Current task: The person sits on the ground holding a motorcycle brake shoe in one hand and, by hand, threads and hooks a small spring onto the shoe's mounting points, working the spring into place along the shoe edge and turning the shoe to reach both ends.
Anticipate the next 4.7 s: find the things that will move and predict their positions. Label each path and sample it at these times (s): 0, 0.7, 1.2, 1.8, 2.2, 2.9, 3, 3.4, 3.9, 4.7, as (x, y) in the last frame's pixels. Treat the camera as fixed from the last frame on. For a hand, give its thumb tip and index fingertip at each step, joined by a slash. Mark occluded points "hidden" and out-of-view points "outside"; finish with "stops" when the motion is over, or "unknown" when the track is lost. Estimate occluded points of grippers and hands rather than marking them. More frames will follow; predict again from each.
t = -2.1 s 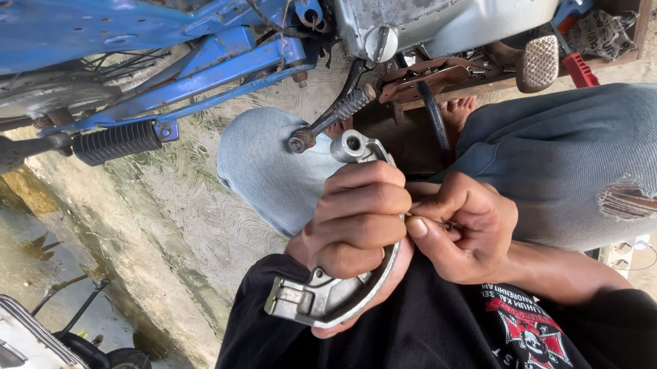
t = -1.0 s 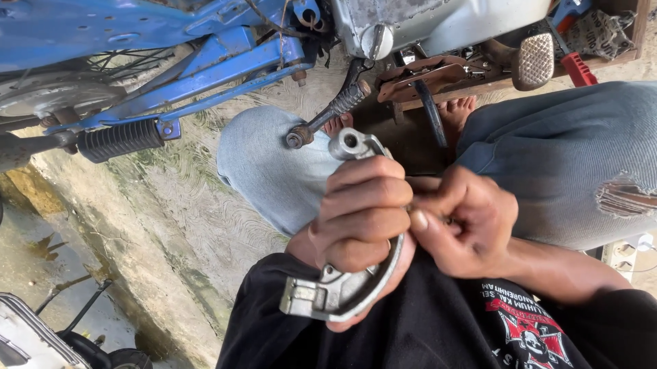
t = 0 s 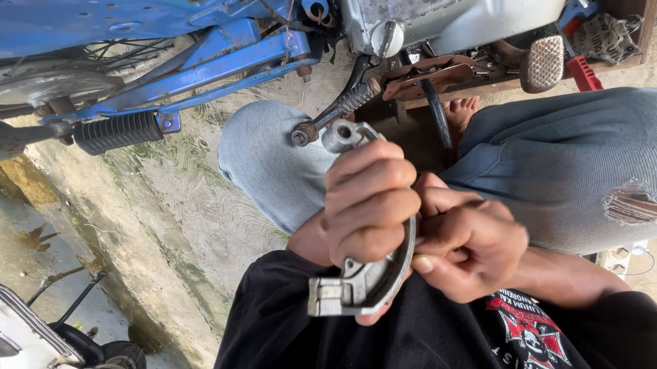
curved metal brake shoe: (402, 244) (394, 231) (398, 233) (380, 101) (424, 90) (492, 149) (486, 143) (443, 106) (424, 105) (433, 97)
small thin metal spring: (421, 246) (501, 187) (483, 191) (477, 141) (516, 124) hidden hidden hidden (425, 188) (419, 191)
left hand: (417, 248)/(401, 235) (345, 313)/(388, 230) (343, 327)/(393, 239) (315, 118)/(376, 77) (424, 98)/(416, 86) (437, 110)/(470, 186) (447, 108)/(465, 182) (403, 88)/(432, 163) (389, 80)/(425, 148) (401, 86)/(438, 142)
right hand: (416, 254)/(434, 260) (515, 195)/(501, 189) (499, 198)/(484, 196) (484, 144)/(470, 139) (522, 128)/(509, 121) (536, 127)/(563, 110) (528, 120)/(559, 99) (500, 186)/(517, 171) (433, 182)/(437, 174) (426, 185)/(436, 193)

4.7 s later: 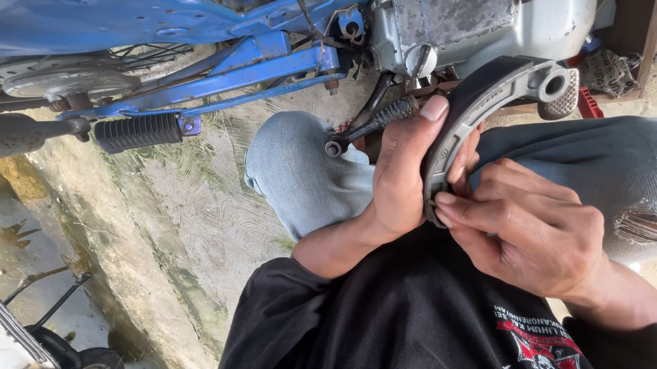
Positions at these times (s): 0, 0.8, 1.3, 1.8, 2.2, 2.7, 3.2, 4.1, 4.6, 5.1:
curved metal brake shoe: (462, 118) (466, 124) (460, 121) (462, 121) (459, 121) (466, 114) (441, 102) (444, 95) (431, 94) (433, 98)
small thin metal spring: (435, 206) (440, 209) (438, 202) (441, 192) (438, 208) (439, 209) (431, 202) (443, 191) (444, 195) (445, 201)
left hand: (431, 105)/(463, 160) (442, 107)/(461, 164) (440, 103)/(472, 148) (443, 100)/(466, 150) (441, 97)/(473, 149) (439, 102)/(461, 166) (407, 99)/(442, 159) (406, 106)/(445, 156) (396, 109)/(443, 153) (396, 112)/(445, 153)
right hand: (442, 201)/(453, 209) (448, 213)/(464, 220) (451, 208)/(466, 207) (451, 201)/(467, 194) (450, 214)/(464, 212) (449, 216)/(459, 212) (440, 207)/(453, 202) (450, 196)/(459, 192) (455, 198)/(458, 195) (453, 205)/(463, 204)

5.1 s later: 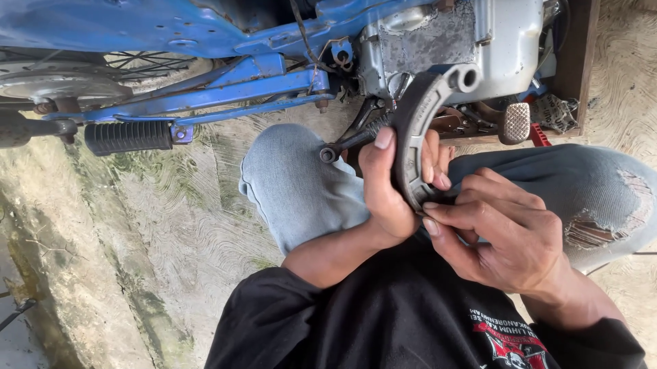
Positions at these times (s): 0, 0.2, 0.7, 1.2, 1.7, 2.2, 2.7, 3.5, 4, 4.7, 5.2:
curved metal brake shoe: (415, 123) (423, 125) (467, 157) (462, 157) (463, 158) (461, 155) (452, 146) (454, 145) (463, 155) (461, 161) (464, 163)
small thin metal spring: (423, 213) (423, 214) (458, 185) (462, 196) (449, 197) (445, 201) (431, 218) (431, 223) (459, 178) (469, 171) hidden
left hand: (383, 133)/(425, 169) (396, 131)/(429, 172) (446, 144)/(459, 190) (440, 143)/(467, 182) (445, 146)/(464, 185) (443, 143)/(461, 186) (431, 135)/(445, 184) (435, 130)/(445, 177) (447, 145)/(459, 187) (442, 152)/(456, 200) (442, 160)/(457, 205)
right hand: (429, 217)/(438, 215) (431, 219)/(439, 216) (461, 187)/(480, 188) (459, 194)/(479, 195) (452, 195)/(469, 200) (447, 199)/(461, 206) (435, 220)/(451, 223) (439, 224)/(448, 223) (460, 180)/(475, 177) (471, 166)/(486, 181) (479, 167)/(494, 189)

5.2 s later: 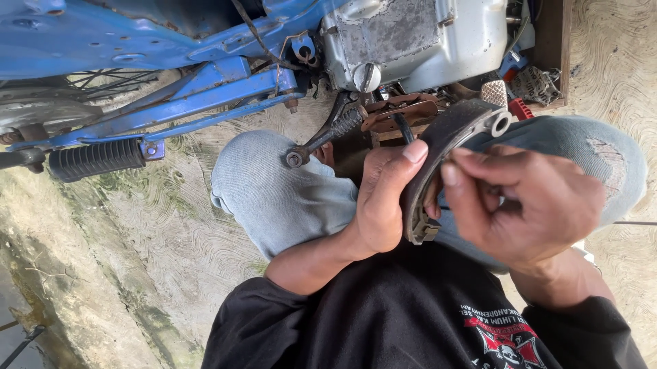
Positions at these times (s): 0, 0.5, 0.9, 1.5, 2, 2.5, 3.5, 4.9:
small thin metal spring: hidden hidden hidden (493, 135) (474, 141) (434, 182) hidden hidden
left hand: (410, 151)/(432, 196) (413, 159)/(433, 202) (407, 166)/(426, 208) (406, 174)/(425, 215) (411, 169)/(428, 208) (413, 162)/(430, 200) (411, 151)/(433, 190) (414, 145)/(430, 188)
right hand: (452, 152)/(470, 174) (491, 126)/(501, 158) (492, 129)/(502, 151) (498, 134)/(519, 144) (480, 136)/(502, 167) (434, 189)/(454, 191) (419, 208)/(441, 217) (415, 217)/(434, 223)

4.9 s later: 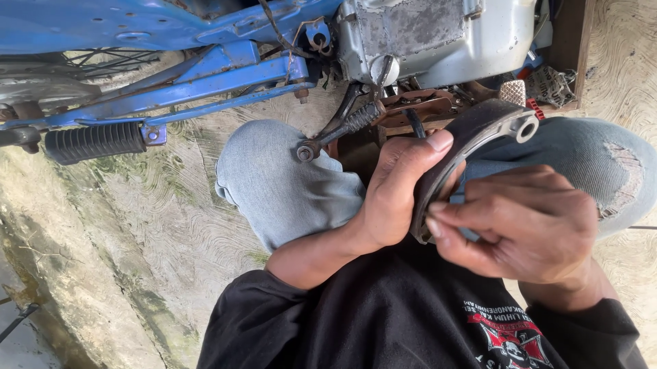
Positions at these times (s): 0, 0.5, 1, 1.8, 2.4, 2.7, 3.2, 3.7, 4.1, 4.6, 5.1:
curved metal brake shoe: (452, 151) (451, 148) (450, 148) (455, 151) (445, 132) (447, 111) (489, 38) (451, 56) (449, 59) (464, 71) (459, 78)
left hand: (436, 141)/(448, 186) (434, 137)/(440, 188) (432, 136)/(447, 184) (440, 138)/(445, 191) (427, 117)/(448, 165) (426, 91)/(436, 147) outside/(498, 103) (431, 9)/(458, 88) (436, 22)/(461, 90) (448, 39)/(478, 101) (444, 46)/(480, 105)
right hand: (429, 215)/(448, 223) (429, 217)/(445, 223) (430, 235)/(445, 235) (427, 225)/(445, 229) (430, 196)/(441, 200) (435, 177)/(443, 178) (452, 116)/(479, 144) (445, 146)/(451, 155) (457, 119)/(463, 117) (461, 138)/(470, 133) (460, 148)/(466, 132)

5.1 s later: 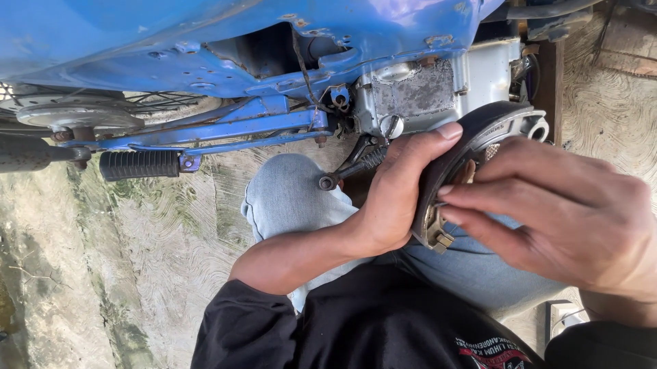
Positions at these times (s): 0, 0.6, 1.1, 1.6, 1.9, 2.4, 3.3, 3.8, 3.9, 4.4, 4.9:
curved metal brake shoe: (452, 152) (448, 149) (447, 147) (444, 147) (447, 146) (446, 146) (445, 145) (440, 143) stops
small thin metal spring: (437, 204) (460, 174) (465, 165) (452, 186) (446, 181) (438, 205) (433, 218) (433, 221) (436, 209) (432, 209) (432, 207)
left hand: (442, 130)/(466, 171) (436, 126)/(463, 173) (434, 125)/(456, 176) (431, 127)/(459, 167) (437, 127)/(464, 159) (433, 126)/(452, 170) (435, 125)/(446, 177) (429, 122)/(441, 179) (429, 122)/(443, 178) (428, 123)/(444, 178) (427, 121)/(448, 174)
right hand: (452, 201)/(457, 189) (475, 179)/(482, 160) (478, 170)/(490, 156) (468, 180)/(481, 176) (471, 180)/(480, 176) (456, 205)/(466, 199) (454, 222)/(460, 216) (454, 222)/(460, 216) (453, 211)/(458, 201) stops

